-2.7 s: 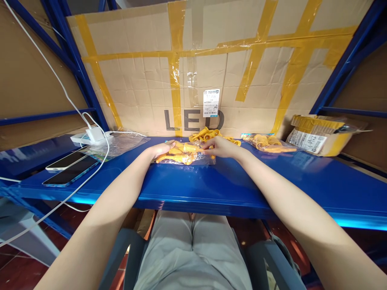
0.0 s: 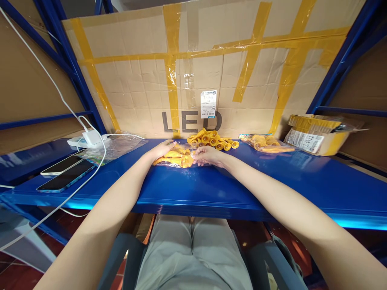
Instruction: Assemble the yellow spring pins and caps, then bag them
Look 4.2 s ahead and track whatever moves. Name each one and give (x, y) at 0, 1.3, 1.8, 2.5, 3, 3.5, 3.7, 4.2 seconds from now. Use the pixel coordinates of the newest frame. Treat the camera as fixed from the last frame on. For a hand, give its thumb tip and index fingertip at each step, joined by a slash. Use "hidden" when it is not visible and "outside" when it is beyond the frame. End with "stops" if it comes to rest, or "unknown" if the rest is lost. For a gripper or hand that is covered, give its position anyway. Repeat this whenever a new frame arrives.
clear bag of yellow plastic parts: (179, 155) (176, 157) (185, 158) (188, 161) (190, 162) (190, 166) stops
left hand: (179, 142)/(178, 143) (172, 149)/(171, 148) (178, 148)/(176, 147) (181, 146)/(179, 148) (184, 140)/(181, 145) (180, 144)/(177, 143) (179, 148)/(177, 144) (173, 151)/(175, 149)
right hand: (189, 159)/(195, 157) (198, 151)/(200, 154) (206, 148)/(212, 151) (209, 141)/(207, 139) (210, 136)/(209, 136) (206, 143)/(205, 142) (205, 147)/(205, 143) (207, 153)/(207, 151)

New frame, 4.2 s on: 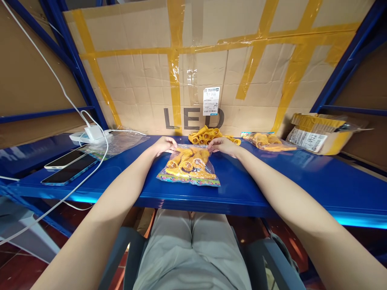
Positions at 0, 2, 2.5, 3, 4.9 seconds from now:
clear bag of yellow plastic parts: (190, 165) (271, 116) (270, 126) (268, 134) (269, 135)
left hand: (175, 148)/(176, 146) (170, 134)/(171, 129) (170, 136)/(172, 131) (171, 137)/(173, 132) (149, 146)/(146, 143)
right hand: (209, 150)/(209, 148) (282, 120)/(284, 121) unknown

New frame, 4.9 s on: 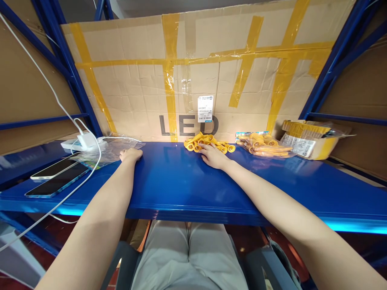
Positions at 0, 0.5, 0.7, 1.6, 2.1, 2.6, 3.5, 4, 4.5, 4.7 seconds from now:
clear plastic bag with colorful header: (118, 148) (123, 133) (147, 120) (168, 149) (168, 149) (166, 149) stops
yellow plastic pin with flared socket: hidden hidden hidden hidden hidden hidden (230, 145) (233, 134) (203, 137) (197, 152)
left hand: (144, 153)/(141, 150) (146, 148)/(139, 136) (151, 140)/(155, 126) (160, 155)/(164, 158) (162, 153)/(167, 151) (165, 157)/(167, 153) stops
right hand: (202, 156)/(196, 153) (203, 157)/(196, 153) (202, 157)/(197, 154) (202, 157)/(198, 155) (211, 143)/(205, 139) (227, 146)/(225, 146) (227, 150)/(232, 149) (234, 138)/(236, 139) (208, 142)/(207, 139) (203, 154)/(202, 152)

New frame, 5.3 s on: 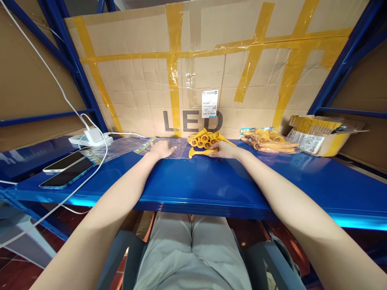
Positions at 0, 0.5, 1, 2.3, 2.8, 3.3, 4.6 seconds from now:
clear plastic bag with colorful header: (167, 148) (163, 148) (172, 147) (186, 147) (201, 152) (201, 150) (197, 150)
yellow plastic pin with flared socket: (201, 153) (200, 153) (200, 148) (194, 149) (193, 152) hidden (187, 154)
left hand: (176, 147)/(170, 146) (182, 152)/(180, 154) (189, 151)/(189, 154) (171, 143)/(165, 139) (176, 148)/(178, 142) (179, 151)/(181, 145) (174, 150)/(176, 148)
right hand: (208, 157)/(207, 154) (208, 157)/(208, 153) (203, 152)/(201, 149) (201, 153)/(203, 155) (201, 155)/(205, 156) unknown

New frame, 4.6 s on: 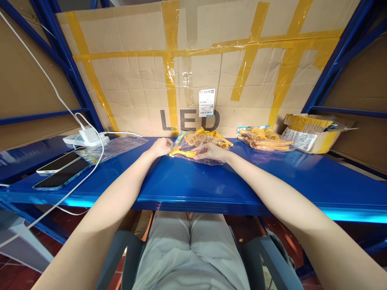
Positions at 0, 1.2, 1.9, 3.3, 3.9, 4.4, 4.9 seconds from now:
clear plastic bag with colorful header: (195, 149) hidden (185, 151) hidden (183, 151) stops
yellow plastic pin with flared socket: (184, 153) (180, 155) (172, 154) stops
yellow plastic pin with flared socket: hidden hidden hidden (228, 142) (234, 121) (209, 136) (204, 143)
right hand: (193, 159)/(190, 152) (193, 156)/(190, 154) (235, 131)/(235, 123) (229, 144)/(227, 143) (234, 131)/(234, 125) (201, 136)/(203, 133) (201, 139)/(205, 137)

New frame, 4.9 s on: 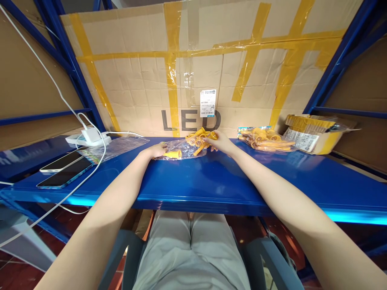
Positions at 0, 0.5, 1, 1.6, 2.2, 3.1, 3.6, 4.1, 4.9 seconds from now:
clear plastic bag with colorful header: (182, 149) (183, 150) (186, 154) (191, 156) (193, 157) (188, 154) (190, 156) stops
yellow plastic pin with flared socket: (171, 154) (171, 154) (176, 158) (184, 161) (185, 161) (178, 159) stops
yellow plastic pin with flared socket: (205, 143) (198, 151) (196, 150) (192, 151) (193, 150) (187, 149) (187, 150) stops
left hand: (168, 150)/(170, 148) (169, 148)/(169, 145) (177, 148)/(176, 145) (190, 150)/(187, 145) (191, 151)/(186, 146) (185, 149)/(180, 148) (186, 149)/(180, 147) (187, 150)/(182, 148) (191, 147)/(187, 145)
right hand: (202, 139)/(206, 137) (200, 156)/(204, 155) (199, 154)/(198, 153) (197, 154)/(192, 154) (196, 153)/(191, 152) (193, 153)/(191, 147) (191, 159)/(190, 161) (191, 162)/(189, 164) (187, 160)/(200, 164)

